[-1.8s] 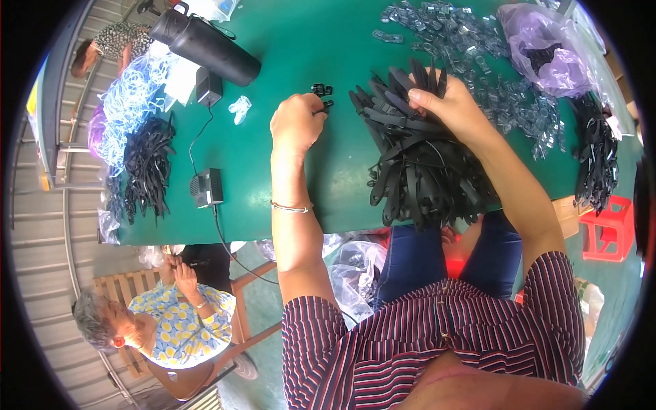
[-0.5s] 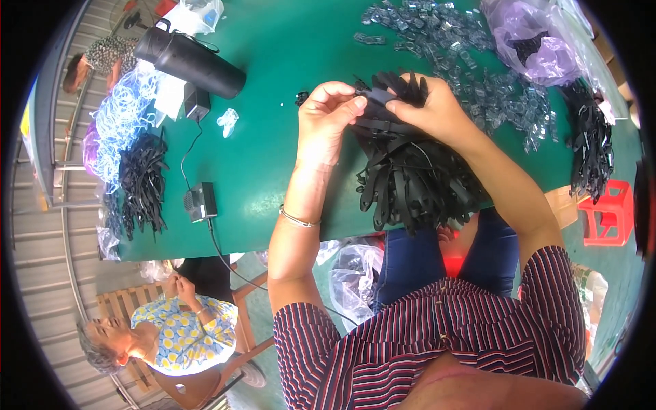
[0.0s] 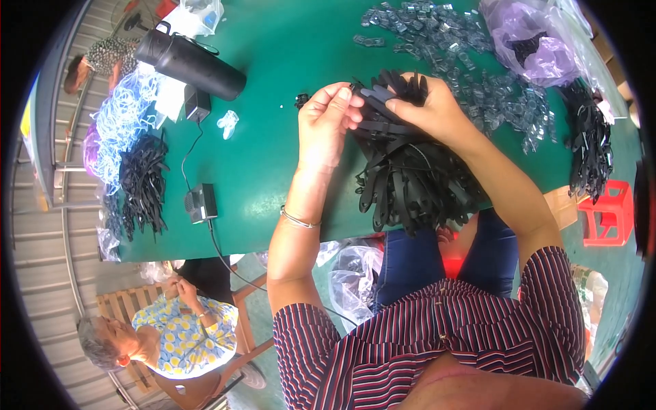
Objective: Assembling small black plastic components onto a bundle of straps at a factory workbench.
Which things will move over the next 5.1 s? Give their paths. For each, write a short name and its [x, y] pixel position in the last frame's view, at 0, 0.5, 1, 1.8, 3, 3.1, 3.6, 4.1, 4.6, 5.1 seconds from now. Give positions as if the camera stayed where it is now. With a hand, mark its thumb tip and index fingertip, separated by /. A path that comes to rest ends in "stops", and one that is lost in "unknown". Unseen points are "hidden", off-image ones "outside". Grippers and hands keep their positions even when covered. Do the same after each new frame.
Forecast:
left hand: [347, 90]/[352, 86] [350, 88]/[361, 90] [378, 103]/[377, 114] [363, 97]/[366, 106] [356, 98]/[361, 91] [358, 99]/[364, 93] [371, 102]/[372, 97] [377, 107]/[379, 112] [357, 94]/[359, 97] [312, 104]/[309, 93]
right hand: [391, 103]/[390, 94] [391, 103]/[391, 96] [384, 118]/[384, 106] [390, 110]/[390, 100] [387, 113]/[390, 101] [387, 114]/[389, 102] [386, 118]/[388, 104] [384, 120]/[389, 107] [390, 107]/[394, 103] [397, 84]/[388, 82]

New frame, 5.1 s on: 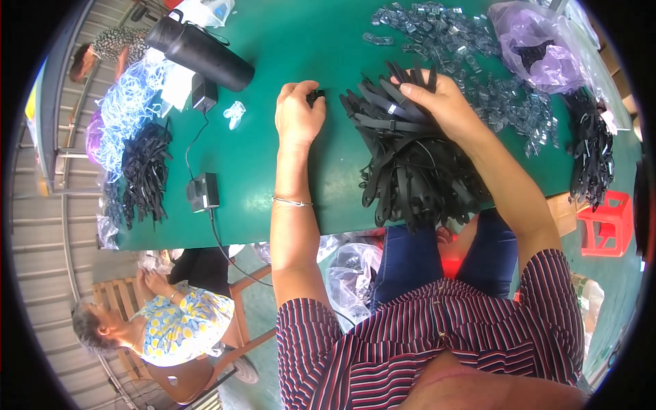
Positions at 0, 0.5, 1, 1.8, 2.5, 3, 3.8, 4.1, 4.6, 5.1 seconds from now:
small black plastic buckle: hidden [327, 98] [368, 84] hidden hidden hidden hidden hidden hidden hidden
left hand: [319, 99]/[316, 87] [324, 103]/[326, 95] [360, 90]/[360, 78] [383, 99]/[387, 103] [366, 93]/[370, 98] [313, 105]/[305, 100] [362, 92]/[364, 79] [357, 88]/[372, 91] [384, 98]/[384, 108] [375, 91]/[376, 107]
right hand: [404, 82]/[395, 80] [402, 84]/[399, 84] [397, 98]/[398, 94] [392, 109]/[392, 98] [398, 94]/[398, 92] [406, 82]/[400, 84] [394, 102]/[401, 101] [394, 104]/[402, 100] [390, 111]/[395, 102] [393, 110]/[400, 101]

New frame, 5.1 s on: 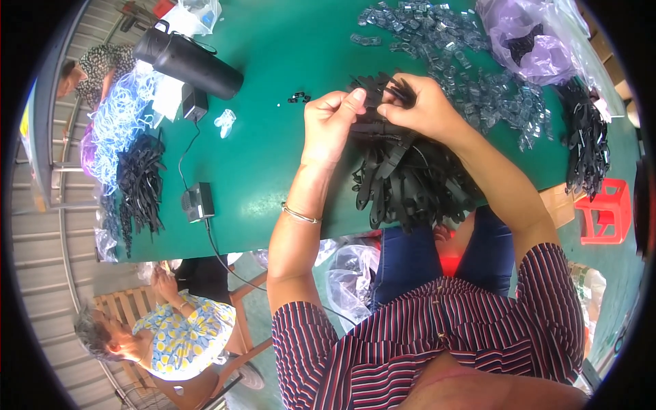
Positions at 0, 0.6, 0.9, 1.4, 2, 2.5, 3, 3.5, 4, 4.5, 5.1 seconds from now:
small black plastic buckle: hidden [306, 100] [322, 97] [363, 91] [364, 91] [365, 92] hidden hidden hidden hidden hidden
small black plastic buckle: hidden hidden hidden [291, 100] [291, 100] [291, 100] [291, 100] [291, 100] [293, 102] [359, 93] [365, 101]
left hand: [363, 93]/[365, 109] [309, 103]/[301, 95] [311, 104]/[307, 99] [363, 98]/[355, 85] [363, 99]/[355, 83] [354, 91]/[352, 81] [370, 101]/[371, 109] [353, 98]/[352, 104] [292, 106]/[288, 102] [350, 96]/[359, 94] [357, 100]/[367, 105]
right hand: [383, 111]/[389, 102] [393, 86]/[389, 84] [391, 91]/[389, 89] [387, 100]/[390, 85] [385, 102]/[389, 88] [384, 102]/[387, 89] [384, 111]/[387, 100] [391, 98]/[387, 96] [391, 95]/[384, 84] [381, 108]/[385, 93] unknown

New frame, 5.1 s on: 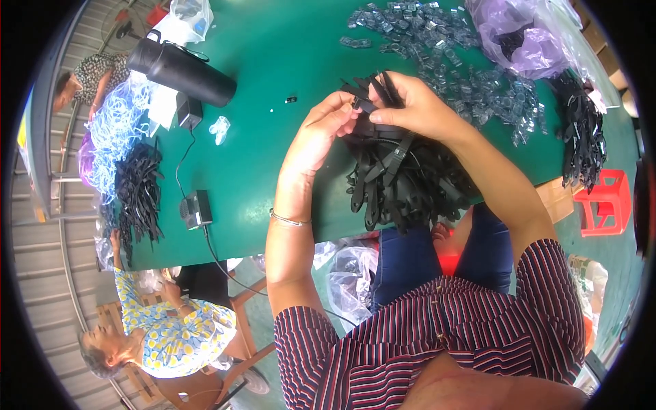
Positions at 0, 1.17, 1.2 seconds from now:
left hand: [348, 103]/[359, 107] [365, 104]/[370, 113] [365, 103]/[370, 112]

